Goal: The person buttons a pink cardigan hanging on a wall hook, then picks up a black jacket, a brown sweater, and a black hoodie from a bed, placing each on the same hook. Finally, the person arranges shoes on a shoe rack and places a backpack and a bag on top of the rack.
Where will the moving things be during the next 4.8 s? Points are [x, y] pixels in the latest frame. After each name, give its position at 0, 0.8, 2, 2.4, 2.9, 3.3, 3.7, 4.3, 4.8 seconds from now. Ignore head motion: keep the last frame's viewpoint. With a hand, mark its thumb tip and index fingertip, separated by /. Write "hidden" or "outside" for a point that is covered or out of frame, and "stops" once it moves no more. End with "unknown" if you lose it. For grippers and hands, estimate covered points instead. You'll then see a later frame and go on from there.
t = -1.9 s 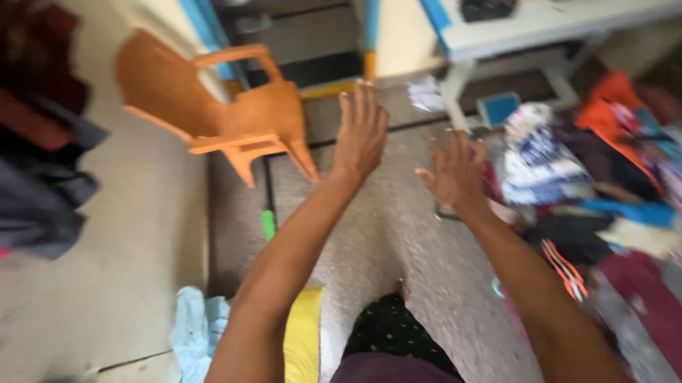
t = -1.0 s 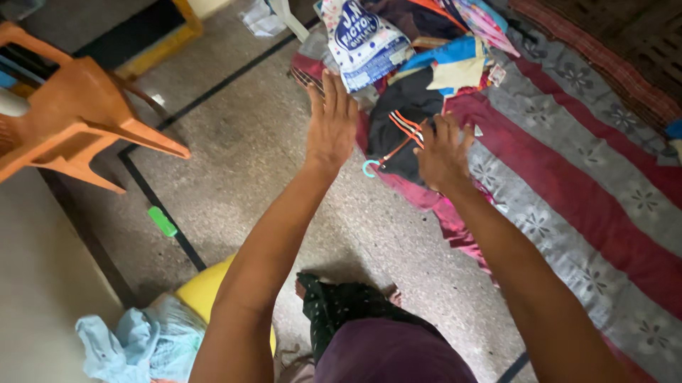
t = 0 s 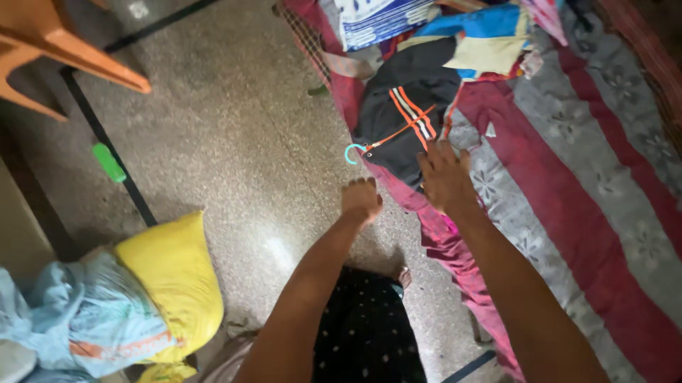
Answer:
black hoodie with orange stripes on a teal hanger: [408, 115] [423, 114] [238, 141] [67, 193] outside outside outside outside hidden
left hand: [378, 196]/[369, 185] [385, 171]/[378, 167] [165, 117]/[180, 114] outside outside outside outside unknown
right hand: [423, 183]/[421, 153] [387, 162]/[373, 142] [283, 120]/[261, 90] [60, 98]/[52, 82] outside outside outside outside unknown

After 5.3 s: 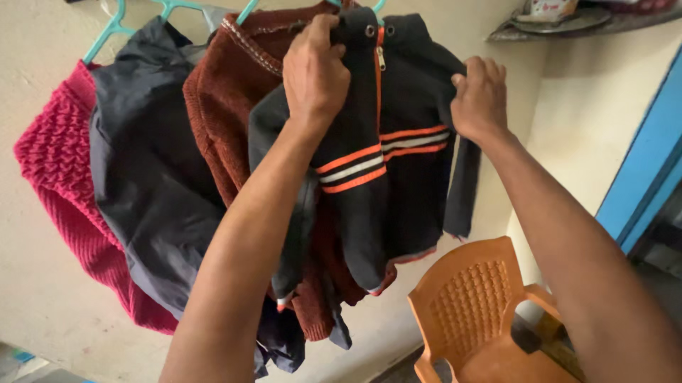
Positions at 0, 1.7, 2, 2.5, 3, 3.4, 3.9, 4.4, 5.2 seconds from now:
black hoodie with orange stripes on a teal hanger: [378, 149] [384, 134] [376, 143] [402, 143] [407, 142] [420, 137] [402, 141] [403, 147] [413, 158]
left hand: [335, 42]/[332, 18] [336, 47]/[337, 21] [368, 89]/[350, 44] [392, 161]/[385, 106] [376, 162]/[368, 130] [375, 177]/[383, 151] [353, 239]/[351, 205] [335, 298]/[346, 255] [324, 294]/[319, 287]
right hand: [457, 75]/[462, 68] [428, 58]/[431, 42] [428, 96]/[440, 65] [463, 133]/[488, 103] [403, 150]/[418, 105] [435, 131]/[442, 104] [371, 170]/[383, 122] [360, 189]/[378, 150] [367, 202]/[371, 179]

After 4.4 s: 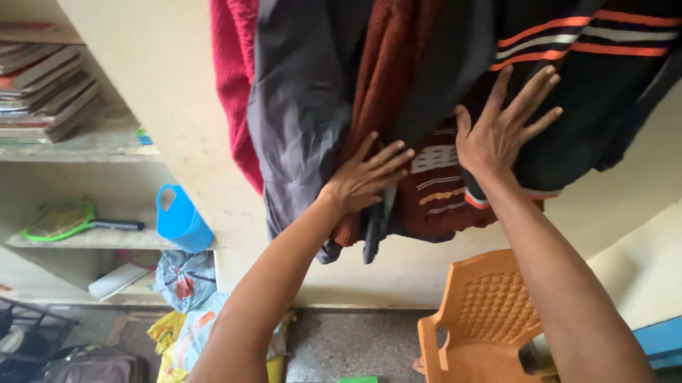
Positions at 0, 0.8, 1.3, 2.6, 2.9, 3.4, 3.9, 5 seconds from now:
black hoodie with orange stripes on a teal hanger: [549, 74] [556, 93] [556, 93] hidden hidden hidden hidden hidden
left hand: [381, 202]/[410, 169] [373, 194]/[371, 186] [339, 208]/[335, 198] [124, 350]/[124, 345] outside outside outside outside
right hand: [462, 108]/[512, 68] [462, 126]/[482, 102] [391, 164]/[399, 148] [126, 328]/[125, 287] [35, 362]/[31, 323] outside outside outside

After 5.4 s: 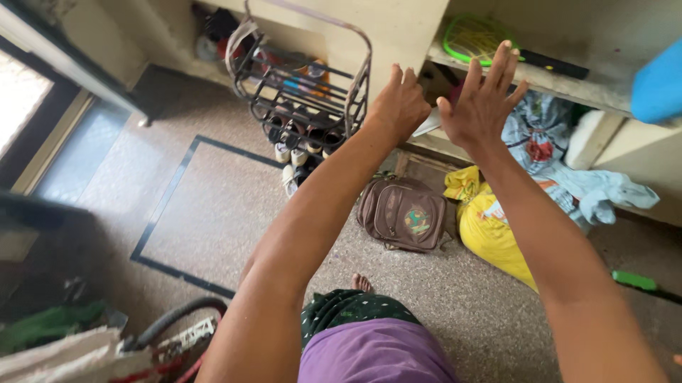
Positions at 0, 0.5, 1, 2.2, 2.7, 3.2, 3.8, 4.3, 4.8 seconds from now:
white sneaker: [290, 181] [290, 181] [290, 181] [290, 181] [290, 181] [290, 181] [290, 181] [290, 181] [282, 201]
black strap shoe: [303, 174] [303, 174] [303, 174] [303, 174] [303, 174] [303, 174] [303, 174] [303, 174] [293, 196]
left hand: [412, 116]/[409, 109] [396, 128]/[405, 122] [354, 164]/[362, 163] [297, 172]/[300, 162] [288, 169]/[287, 163] [288, 190]/[287, 186] [280, 224]/[282, 219] [282, 227]/[287, 220] [283, 219]/[284, 217]
right hand: [437, 97]/[477, 61] [413, 117]/[454, 95] [361, 156]/[396, 143] [290, 153]/[298, 132] [299, 168]/[307, 148] [296, 182]/[301, 163] [293, 217]/[292, 204] [295, 220]/[290, 209] [297, 218]/[295, 214]

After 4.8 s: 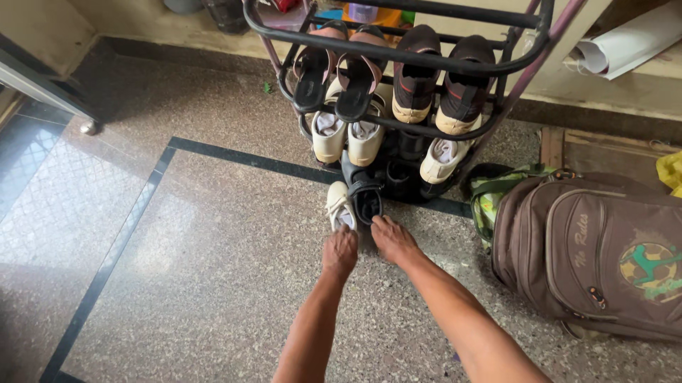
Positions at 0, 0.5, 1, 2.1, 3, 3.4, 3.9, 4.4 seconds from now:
white sneaker: [341, 207] [320, 203] [282, 148] [306, 78] [315, 79] stops
black strap shoe: [364, 194] [367, 209] [370, 247] [356, 132] [373, 75] stops
brown backpack with football logo: [597, 255] [597, 255] [597, 255] [597, 255] [597, 255] [597, 255] [629, 260] [666, 284]
left hand: [351, 244]/[352, 239] [320, 251]/[325, 235] [279, 217]/[287, 200] [282, 129]/[289, 117] [414, 195]/[439, 175] [486, 253]/[516, 239] [484, 283]/[508, 264] outside/[668, 305]
right hand: [385, 241]/[377, 233] [393, 253]/[392, 252] [373, 274]/[381, 268] [360, 188]/[374, 200] [443, 205]/[441, 179] [504, 266]/[575, 242] [577, 271]/[599, 260] outside

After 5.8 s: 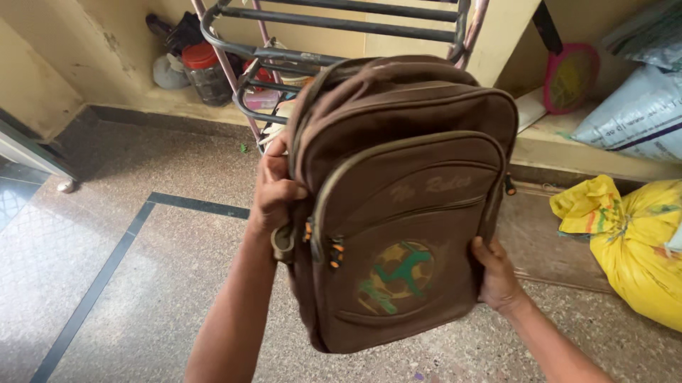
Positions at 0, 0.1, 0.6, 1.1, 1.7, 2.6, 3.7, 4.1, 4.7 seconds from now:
brown backpack with football logo: [396, 207] [386, 208] [367, 224] [319, 198] [286, 126] [276, 52] [287, 74] [287, 74] hidden
green patterned bag: [434, 232] [434, 232] [434, 232] [434, 232] [434, 232] [434, 232] [434, 232] [434, 232] [420, 243]
left hand: [298, 188]/[308, 134] [285, 179]/[290, 118] [274, 296]/[257, 222] [255, 258]/[245, 239] [140, 79]/[133, 64] [143, 34]/[145, 41] [234, 112]/[219, 98] [369, 227]/[363, 215] [415, 292]/[413, 264]
right hand: [475, 240]/[462, 223] [466, 238]/[456, 222] [469, 250]/[471, 224] [423, 224]/[429, 198] [394, 212]/[420, 163] [366, 60]/[386, 46] [415, 126]/[416, 113] [450, 227]/[462, 237] [437, 251]/[439, 272]

